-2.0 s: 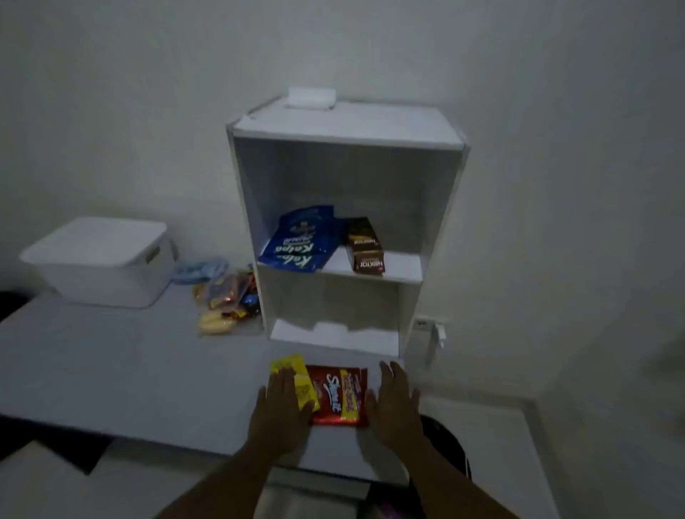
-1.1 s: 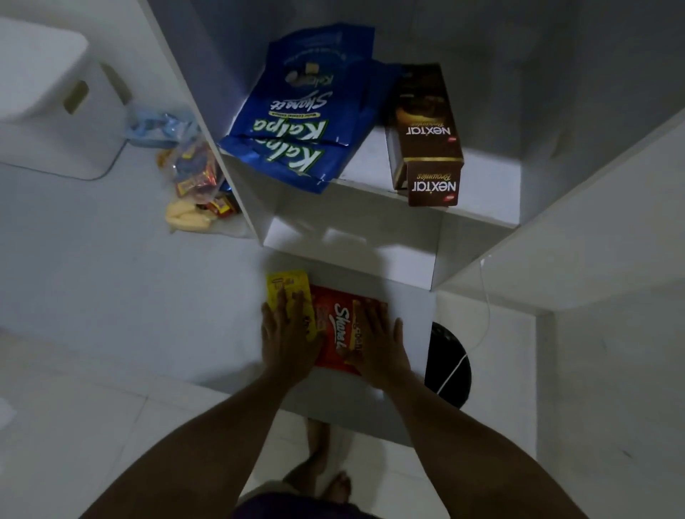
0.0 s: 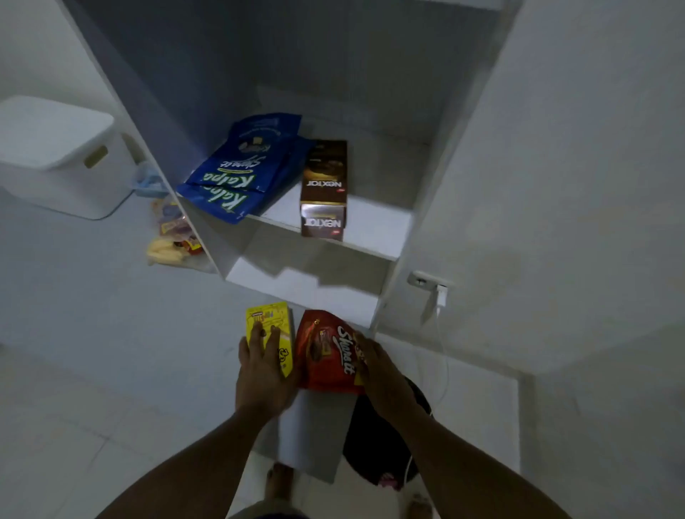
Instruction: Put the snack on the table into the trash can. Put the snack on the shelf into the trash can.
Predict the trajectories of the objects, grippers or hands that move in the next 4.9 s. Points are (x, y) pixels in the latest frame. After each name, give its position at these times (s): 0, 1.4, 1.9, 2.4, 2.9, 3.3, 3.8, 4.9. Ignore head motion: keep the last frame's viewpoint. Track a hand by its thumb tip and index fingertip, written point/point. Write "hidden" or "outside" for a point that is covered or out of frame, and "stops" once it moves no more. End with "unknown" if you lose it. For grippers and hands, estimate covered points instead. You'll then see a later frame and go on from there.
yellow snack box: (270, 337) (392, 469) (386, 451) (367, 447) (378, 430) stops
red Share It snack pouch: (330, 352) (431, 396) (406, 403) (393, 417) hidden hidden hidden hidden
blue Kalpa snack pouches: (245, 166) (245, 166) (245, 166) (245, 166) (245, 166) (245, 166) (245, 166) (260, 163)
brown Nextar box: (324, 187) (324, 187) (324, 187) (324, 187) (324, 187) (324, 187) (324, 187) (333, 168)
left hand: (301, 364)/(275, 328) (447, 445)/(406, 451) (408, 421)/(388, 439) (394, 422)/(374, 436) (408, 424)/(380, 439) (328, 421)/(278, 442) (146, 272)/(88, 257) (259, 163)/(239, 144)
right hand: (353, 361)/(358, 333) (448, 392)/(439, 374) (412, 393)/(410, 384) (394, 386)/(393, 375) (393, 394)/(380, 385) (342, 345)/(318, 325) (229, 170)/(227, 140) (305, 198)/(339, 171)

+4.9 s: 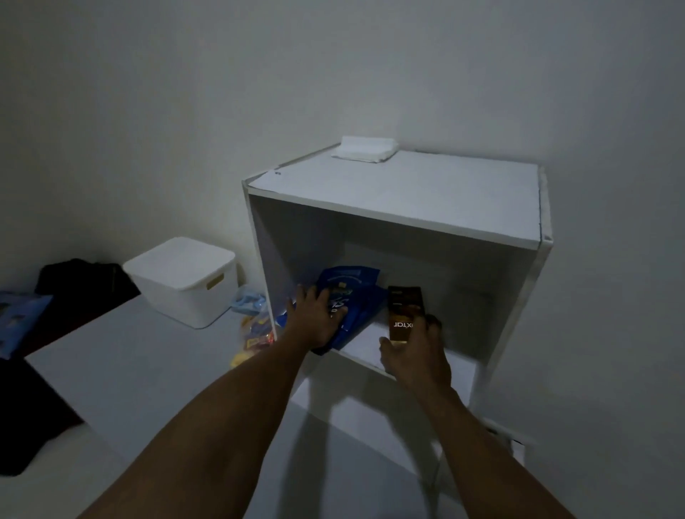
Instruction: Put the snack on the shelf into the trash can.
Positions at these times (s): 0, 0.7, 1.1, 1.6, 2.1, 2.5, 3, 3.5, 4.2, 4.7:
blue Kalpa snack pouches: (342, 303) (341, 310) (342, 314) (347, 308) (319, 296) (324, 314) (283, 464) outside outside outside
brown Nextar box: (405, 315) (410, 314) (410, 314) (417, 306) (418, 296) (418, 290) (365, 356) outside outside outside
left hand: (344, 305)/(329, 288) (352, 328)/(341, 309) (354, 344)/(343, 313) (331, 324)/(332, 322) (314, 298)/(318, 256) (319, 321)/(310, 287) (288, 456)/(244, 427) outside outside outside
right hand: (380, 339)/(410, 318) (386, 331)/(415, 317) (384, 331)/(413, 318) (393, 326)/(423, 314) (396, 319)/(422, 306) (400, 319)/(424, 290) (353, 395)/(363, 341) outside/(319, 518) outside outside

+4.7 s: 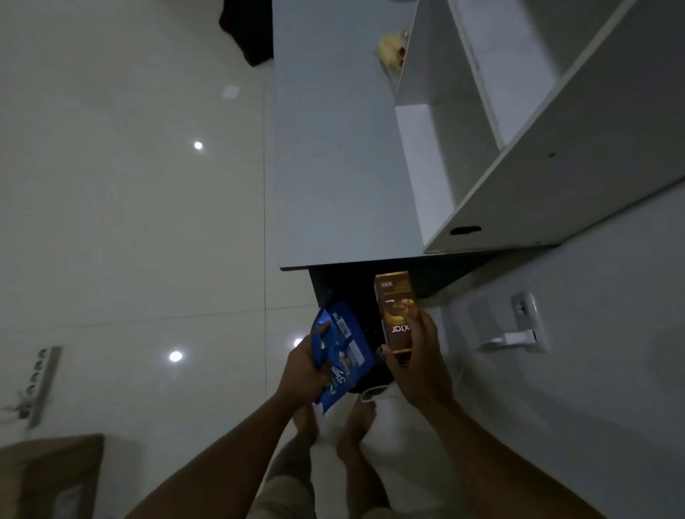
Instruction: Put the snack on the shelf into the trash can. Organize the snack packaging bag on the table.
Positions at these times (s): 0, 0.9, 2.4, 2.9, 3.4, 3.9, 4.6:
blue Kalpa snack pouches: (342, 351) (337, 345) (309, 343) hidden hidden hidden hidden
brown Nextar box: (397, 311) (376, 342) hidden hidden hidden hidden hidden
left hand: (332, 361)/(329, 329) (334, 351)/(334, 334) (229, 120)/(190, 74) outside outside outside (375, 42)/(393, 39)
right hand: (382, 348)/(405, 312) (361, 358)/(379, 340) (282, 98)/(312, 68) outside outside (357, 1)/(386, 1) (392, 41)/(407, 56)

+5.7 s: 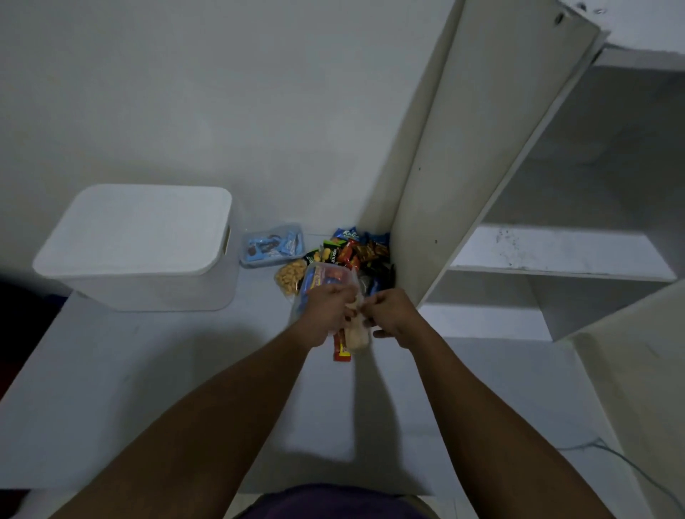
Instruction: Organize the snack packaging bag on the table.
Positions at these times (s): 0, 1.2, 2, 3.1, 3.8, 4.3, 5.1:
left hand: (355, 289)/(357, 294) (357, 292)/(351, 283) (356, 298)/(348, 301) (348, 292)/(353, 301) (342, 295)/(343, 298) (341, 293)/(340, 279) (364, 285)/(358, 290)
right hand: (361, 307)/(362, 310) (376, 307)/(370, 309) (375, 306)/(367, 312) (368, 302)/(368, 297) (370, 302)/(373, 305) (376, 295)/(378, 303) (369, 285)/(365, 287)

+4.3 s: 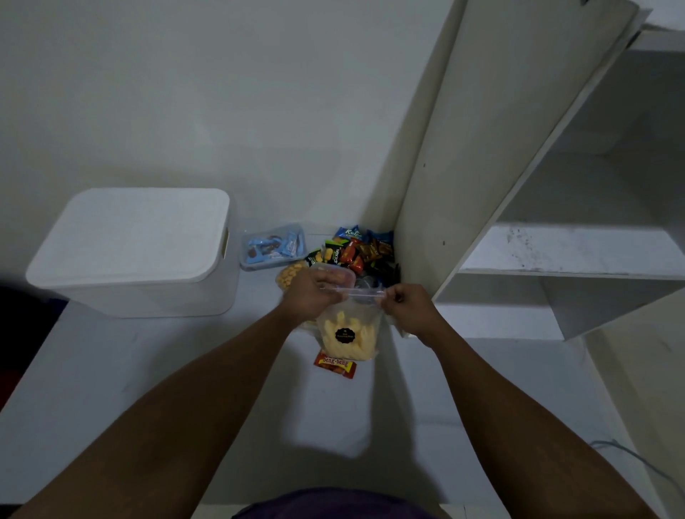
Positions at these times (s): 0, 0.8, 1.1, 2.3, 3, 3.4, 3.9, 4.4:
clear zip bag of yellow snacks: (349, 327) (355, 322) (361, 320) (356, 332) (361, 322) (354, 331) (357, 330) (361, 325)
left hand: (345, 297)/(343, 282) (369, 289)/(362, 294) (365, 289)/(360, 291) (348, 287)/(347, 288) (355, 291)/(357, 289) (356, 297)/(356, 291) (357, 305)/(357, 300) (355, 306)/(353, 294)
right hand: (381, 298)/(384, 307) (374, 289)/(370, 291) (383, 284)/(378, 286) (361, 296)/(361, 302) (355, 300)/(353, 298) (363, 296)/(358, 303) (367, 306)/(358, 308) (367, 314)/(360, 309)

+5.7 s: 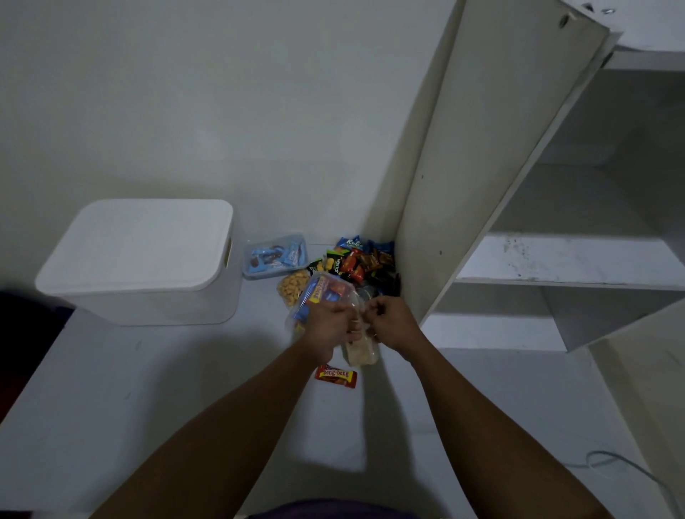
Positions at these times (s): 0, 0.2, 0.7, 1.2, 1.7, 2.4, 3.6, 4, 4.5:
left hand: (352, 315)/(356, 313) (351, 312)/(356, 310) (351, 307)/(350, 300) (353, 311)/(351, 310) (351, 303)/(353, 308) (357, 311)/(356, 304) (356, 325)/(355, 311) (363, 331)/(361, 315) (363, 325)/(358, 308)
right hand: (369, 314)/(363, 318) (371, 310)/(363, 320) (369, 315)/(373, 322) (362, 312)/(362, 317) (366, 313)/(364, 318) (355, 319)/(358, 324) (364, 334)/(360, 327) (372, 329)/(365, 322) (366, 326)/(363, 315)

